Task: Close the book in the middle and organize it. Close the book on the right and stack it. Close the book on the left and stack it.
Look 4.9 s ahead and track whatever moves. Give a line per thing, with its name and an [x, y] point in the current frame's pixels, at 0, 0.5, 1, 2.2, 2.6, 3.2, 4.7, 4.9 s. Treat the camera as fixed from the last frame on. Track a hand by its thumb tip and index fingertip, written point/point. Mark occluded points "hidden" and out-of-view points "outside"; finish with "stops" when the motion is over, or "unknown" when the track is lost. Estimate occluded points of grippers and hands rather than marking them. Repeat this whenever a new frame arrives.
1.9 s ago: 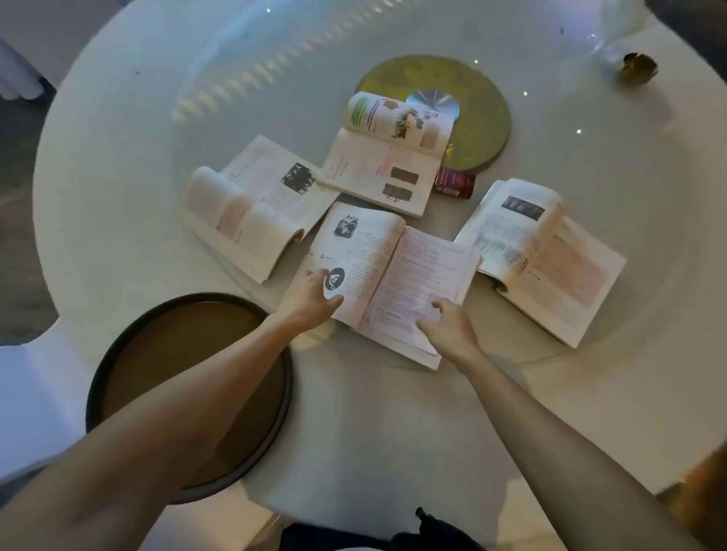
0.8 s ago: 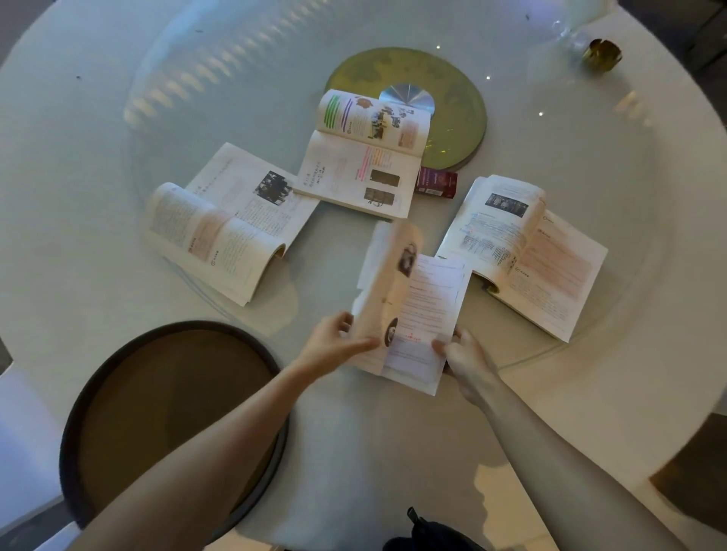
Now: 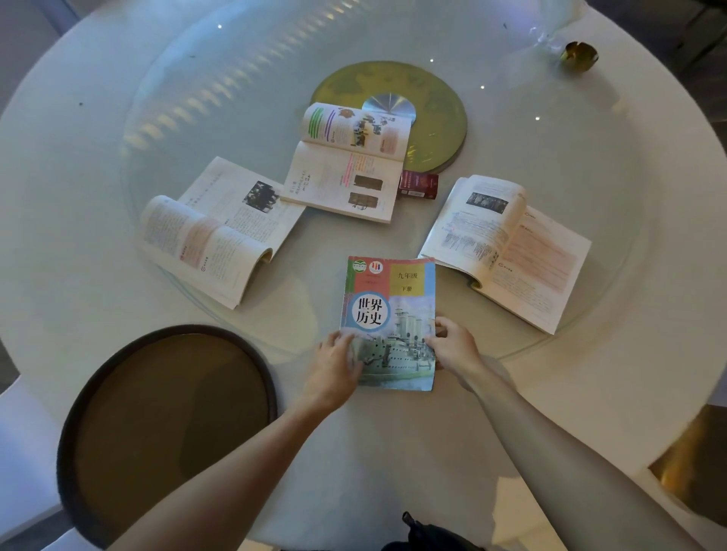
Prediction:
World History textbook with blue ship cover: [389, 324] [367, 312] [367, 312] [367, 312] [367, 312] [367, 312] hidden hidden
Chinese History textbook with golden relief cover: [504, 248] [504, 248] [503, 252] [511, 287] [414, 297] [399, 323] [444, 341] [444, 341]
World History textbook with plain tan cover: [220, 228] [220, 228] [220, 228] [220, 228] [220, 228] [220, 228] [233, 269] [242, 270]
left hand: [360, 364]/[357, 344] [416, 316]/[404, 315] [488, 268]/[483, 268] [487, 297]/[484, 298] [387, 324]/[385, 325] [364, 350]/[355, 349] [183, 307]/[181, 308] [218, 298]/[217, 307]
right hand: [428, 334]/[421, 330] [477, 305]/[479, 308] [567, 306]/[567, 320] [553, 317]/[548, 310] [460, 321]/[454, 317] [437, 334]/[448, 341] [279, 256]/[296, 252] [285, 252]/[286, 272]

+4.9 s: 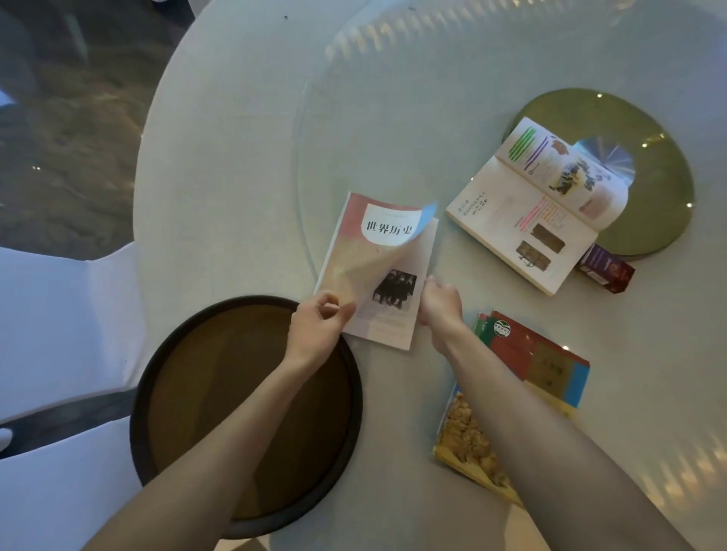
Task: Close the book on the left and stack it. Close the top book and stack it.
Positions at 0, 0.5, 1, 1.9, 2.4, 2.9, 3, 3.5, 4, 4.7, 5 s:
World History textbook with plain tan cover: [375, 270] [377, 274] [426, 295] [500, 395] stops
Chinese History textbook with horse chariot cover: [542, 203] [542, 203] [542, 203] [542, 203] [542, 202] [515, 211] [507, 212] [479, 252] [461, 246] [441, 224] [448, 217]
left hand: [355, 304]/[349, 311] [342, 295]/[323, 282] [410, 293]/[416, 290] [461, 380]/[450, 372] [480, 221]/[456, 200] [444, 221]/[437, 224] [436, 225]/[428, 224] [408, 251]/[407, 247] [396, 232]/[397, 238] [431, 248]/[408, 242] [442, 231]/[431, 232]
right hand: [432, 278]/[418, 295] [420, 289]/[413, 310] [466, 319]/[455, 323] [558, 409]/[572, 427] [568, 272]/[558, 282] [543, 269]/[545, 276] [541, 272]/[543, 275] [546, 305]/[548, 301] [551, 248]/[517, 253] [493, 247]/[541, 209] [501, 237]/[523, 221]

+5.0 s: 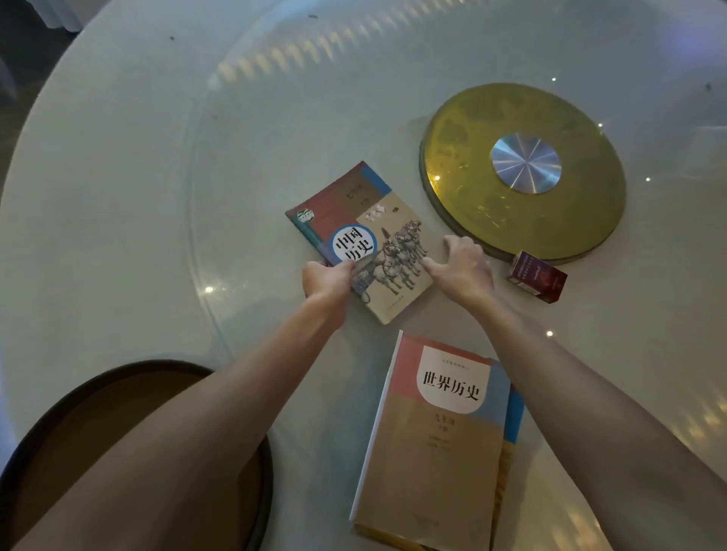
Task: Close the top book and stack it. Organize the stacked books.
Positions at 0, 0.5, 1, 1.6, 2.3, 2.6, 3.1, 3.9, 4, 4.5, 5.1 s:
World History textbook with plain tan cover: [436, 437] [436, 437] [436, 437] [436, 437] [436, 437] [470, 360] [460, 352] [499, 377] [501, 375] hidden hidden
Chinese History textbook with horse chariot cover: [366, 241] [404, 241] [481, 277] [462, 446] [443, 477] [457, 477] [453, 466] [448, 470] [449, 468] [446, 465] [458, 432]
left hand: [352, 262]/[341, 263] [362, 237]/[368, 226] [422, 265]/[437, 247] [401, 407]/[407, 391] [388, 447]/[392, 425] [396, 444]/[403, 425] [393, 448]/[394, 430] [472, 374]/[466, 361] [471, 372]/[461, 373] [473, 372]/[469, 362] [487, 345]/[482, 321]
right hand: [421, 259]/[446, 236] [449, 255]/[447, 265] [517, 302]/[502, 294] [500, 454]/[497, 441] [500, 476]/[499, 464] [510, 475]/[511, 470] [505, 470]/[495, 483] outside outside outside/[410, 550] [504, 526]/[496, 519]

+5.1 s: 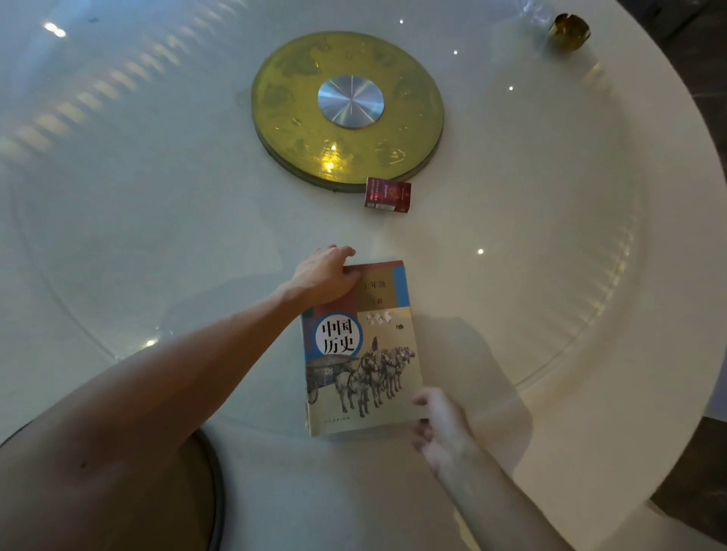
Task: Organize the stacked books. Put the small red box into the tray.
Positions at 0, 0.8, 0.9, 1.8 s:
small red box: [387, 194] [390, 192] [386, 194] [144, 343]
left hand: [358, 265]/[353, 248] [370, 196]/[378, 189] [368, 195]/[370, 191] [110, 369]/[107, 371]
right hand: [415, 396]/[414, 396] [410, 200]/[400, 208] [407, 199]/[399, 208] [175, 335]/[179, 334]

